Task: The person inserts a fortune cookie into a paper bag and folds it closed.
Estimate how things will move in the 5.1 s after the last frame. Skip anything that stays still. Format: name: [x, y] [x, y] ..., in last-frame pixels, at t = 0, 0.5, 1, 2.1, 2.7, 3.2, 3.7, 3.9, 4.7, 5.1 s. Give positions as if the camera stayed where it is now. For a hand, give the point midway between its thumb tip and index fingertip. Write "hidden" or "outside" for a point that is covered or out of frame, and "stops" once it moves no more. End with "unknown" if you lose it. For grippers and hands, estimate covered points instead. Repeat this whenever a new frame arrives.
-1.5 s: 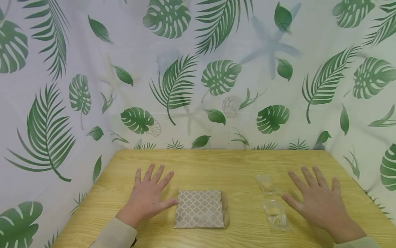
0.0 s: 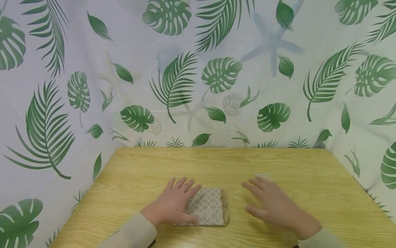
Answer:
right hand: [245, 189] [235, 193] [230, 195] [228, 199] [228, 201] [228, 202] [225, 196] [226, 197] [225, 201] [229, 199]

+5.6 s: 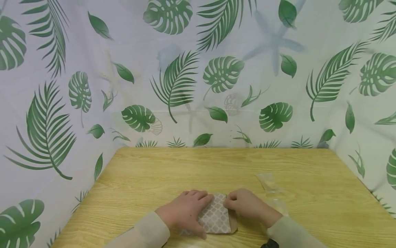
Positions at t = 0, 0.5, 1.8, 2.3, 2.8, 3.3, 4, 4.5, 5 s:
left hand: [216, 207] [216, 206] [214, 199] [211, 198] [215, 202] [216, 206] [215, 201] stops
right hand: [229, 199] [229, 196] [232, 197] [232, 198] [231, 200] [229, 206] [229, 205] [232, 202] [252, 192]

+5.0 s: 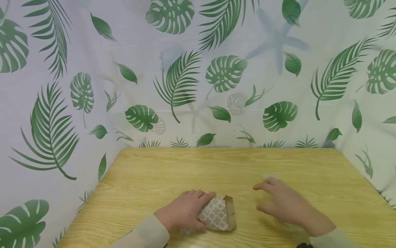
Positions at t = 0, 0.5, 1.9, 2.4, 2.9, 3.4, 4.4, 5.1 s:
fortune cookie in clear wrapper: [284, 209] [284, 209] [281, 215] [273, 212] [254, 210] [241, 210] [234, 210] [232, 211]
right hand: [255, 192] [277, 194] [281, 207] [275, 208] [257, 204] [248, 203] [240, 197] [241, 206]

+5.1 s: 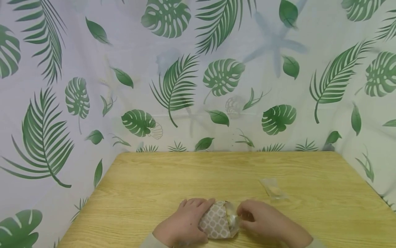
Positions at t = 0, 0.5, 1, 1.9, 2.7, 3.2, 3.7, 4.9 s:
right hand: [240, 213] [237, 214] [239, 207] [236, 209] [256, 193] [268, 186] [278, 178] [274, 182]

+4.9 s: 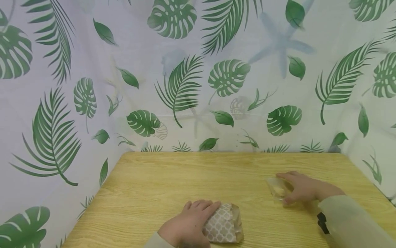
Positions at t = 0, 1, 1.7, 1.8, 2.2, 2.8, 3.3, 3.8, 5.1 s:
fortune cookie in clear wrapper: [279, 190] [276, 195] [255, 210] [253, 211] [247, 216] [241, 216] stops
right hand: [279, 183] [276, 189] [257, 205] [256, 207] [254, 214] [248, 211] [244, 206] [246, 210] [247, 207]

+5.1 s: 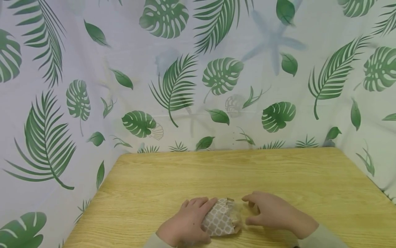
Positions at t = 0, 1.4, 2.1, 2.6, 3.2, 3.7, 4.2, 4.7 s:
patterned brown paper bag: hidden [215, 218] [216, 216] [213, 191] [219, 194] [224, 196] [221, 195] [220, 191]
right hand: [244, 204] [233, 203] [244, 200] [233, 189] [235, 178] [238, 176] [239, 178] [240, 181]

